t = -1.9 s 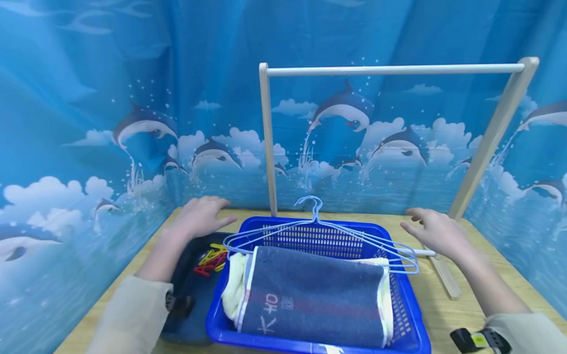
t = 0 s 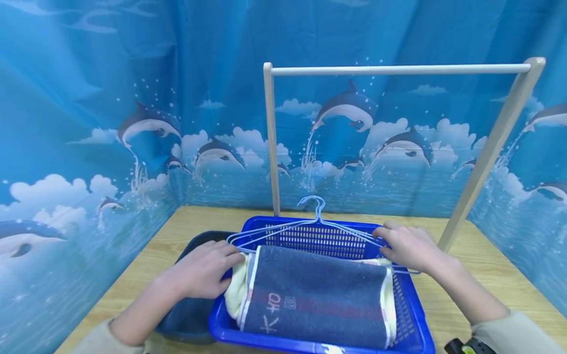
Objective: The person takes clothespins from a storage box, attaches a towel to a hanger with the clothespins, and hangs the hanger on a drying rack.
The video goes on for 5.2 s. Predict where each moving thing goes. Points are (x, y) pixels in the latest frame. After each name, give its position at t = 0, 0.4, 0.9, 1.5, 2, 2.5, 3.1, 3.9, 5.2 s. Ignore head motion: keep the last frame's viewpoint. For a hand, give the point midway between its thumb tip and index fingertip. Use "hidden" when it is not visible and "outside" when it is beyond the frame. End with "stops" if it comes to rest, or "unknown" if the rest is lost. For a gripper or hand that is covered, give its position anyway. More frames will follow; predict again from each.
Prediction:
light blue wire hanger: (319, 220) (319, 222) (322, 221) (324, 217) (324, 209) (327, 197) (337, 187) (358, 167) (365, 161)
dark blue printed towel: (318, 296) (318, 296) (318, 298) (316, 297) (316, 297) (318, 294) (319, 290) (325, 284) (327, 278)
right hand: (377, 244) (381, 247) (385, 248) (387, 243) (390, 233) (399, 221) (418, 210) (449, 190) (449, 193)

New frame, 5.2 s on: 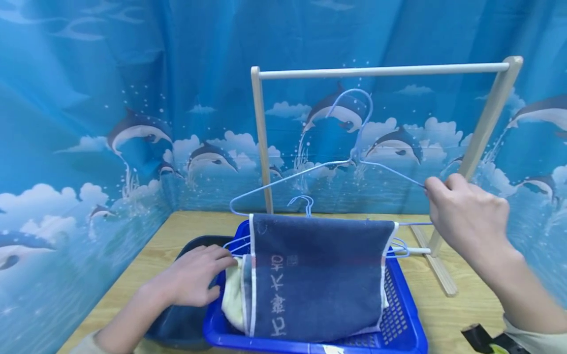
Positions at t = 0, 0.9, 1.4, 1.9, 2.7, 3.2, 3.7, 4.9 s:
left hand: (228, 275) (208, 257) (208, 238) (207, 255) (207, 262) (201, 262) (197, 253) (208, 244)
right hand: (436, 189) (424, 192) (421, 192) (423, 194) (422, 198) (419, 199) (418, 200) (423, 203)

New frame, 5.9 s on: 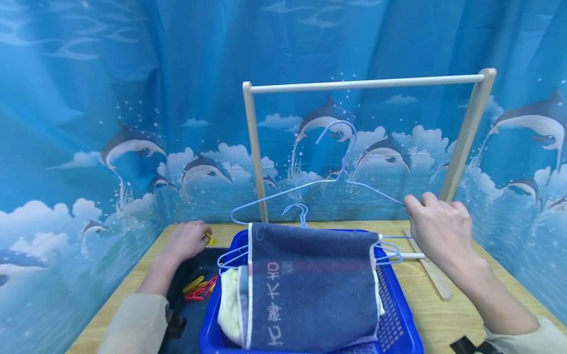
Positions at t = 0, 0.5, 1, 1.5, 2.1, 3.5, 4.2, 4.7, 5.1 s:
yellow clothespin: (209, 239) (208, 234) (208, 225) (214, 226) (228, 238) (291, 219) (326, 221) (351, 223) (364, 227)
left hand: (208, 237) (207, 233) (205, 222) (211, 221) (222, 233) (294, 225) (332, 223) (357, 225) (366, 227)

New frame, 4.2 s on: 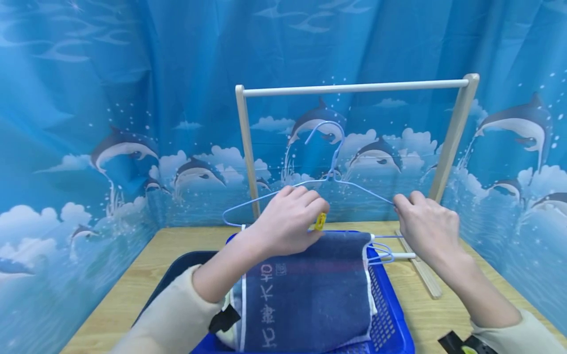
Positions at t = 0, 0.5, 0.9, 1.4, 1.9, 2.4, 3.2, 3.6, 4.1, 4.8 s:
yellow clothespin: (319, 222) (344, 223) (356, 227) hidden hidden hidden hidden hidden hidden (364, 238)
left hand: (325, 224) (349, 226) (358, 228) (370, 235) (368, 237) (368, 235) (362, 233) (365, 234) (370, 238) (326, 228)

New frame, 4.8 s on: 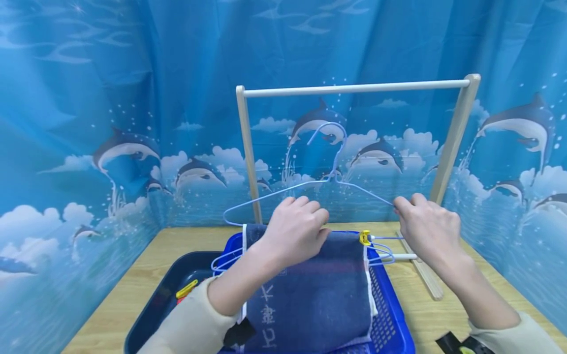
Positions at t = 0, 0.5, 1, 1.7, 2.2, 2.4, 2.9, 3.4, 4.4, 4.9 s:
left hand: (326, 229) (293, 237) (259, 234) (205, 226) (196, 248) (197, 254) (201, 255) (202, 256) (202, 272) (206, 275)

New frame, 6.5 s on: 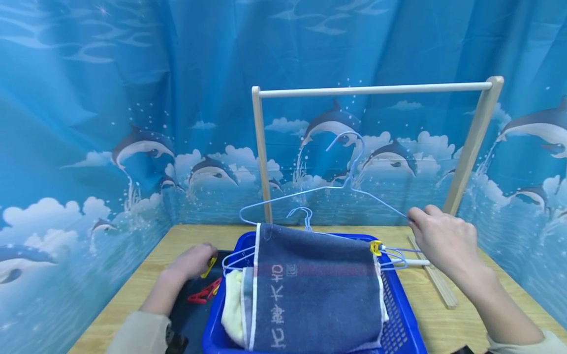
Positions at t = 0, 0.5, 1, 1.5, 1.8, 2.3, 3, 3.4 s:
yellow clothespin: (209, 266) (213, 252) hidden hidden hidden hidden (261, 243) (270, 236)
left hand: (210, 263) (215, 247) (223, 238) (226, 236) (227, 239) (238, 239) (268, 247) (275, 240)

